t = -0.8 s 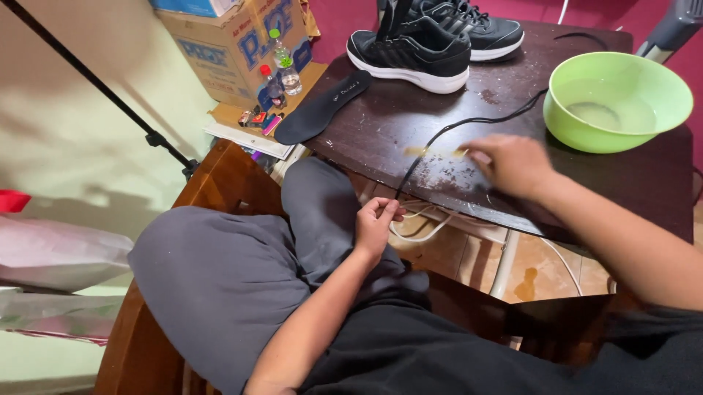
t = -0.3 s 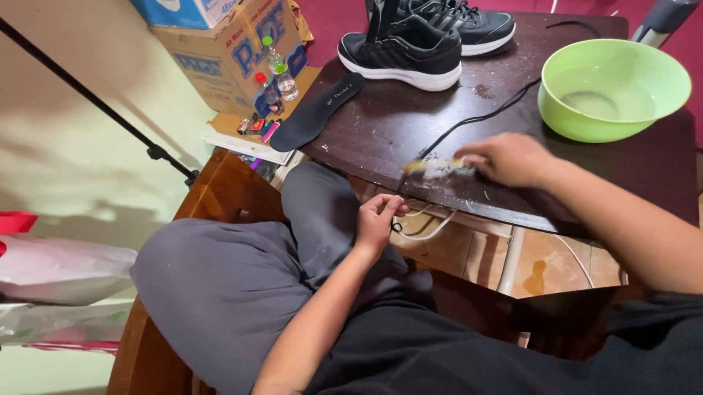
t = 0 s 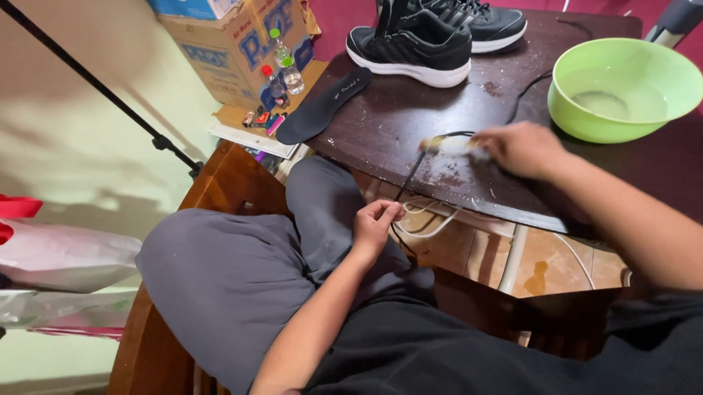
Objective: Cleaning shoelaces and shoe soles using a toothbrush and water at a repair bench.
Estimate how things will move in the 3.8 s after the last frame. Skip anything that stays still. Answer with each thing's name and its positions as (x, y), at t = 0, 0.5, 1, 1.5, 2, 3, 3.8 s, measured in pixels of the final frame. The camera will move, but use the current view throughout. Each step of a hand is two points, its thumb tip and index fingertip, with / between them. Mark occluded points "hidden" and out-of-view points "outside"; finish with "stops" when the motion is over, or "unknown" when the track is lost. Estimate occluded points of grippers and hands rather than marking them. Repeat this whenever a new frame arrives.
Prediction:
yellow toothbrush: (455, 142) (450, 145) (446, 152) (440, 168) (463, 129) (430, 186) (434, 172)
black shoelace: (437, 137) (442, 133) (442, 135) (449, 117) (450, 116) (445, 118) (443, 117)
left hand: (398, 202)/(401, 208) (405, 190)/(408, 196) (402, 196)/(405, 200) (402, 199)/(406, 204) stops
right hand: (482, 148)/(474, 143) (476, 149)/(471, 147) (471, 155)/(463, 150) (472, 157)/(462, 152) (483, 139)/(476, 137) (461, 174)/(450, 170) (464, 165)/(450, 162)

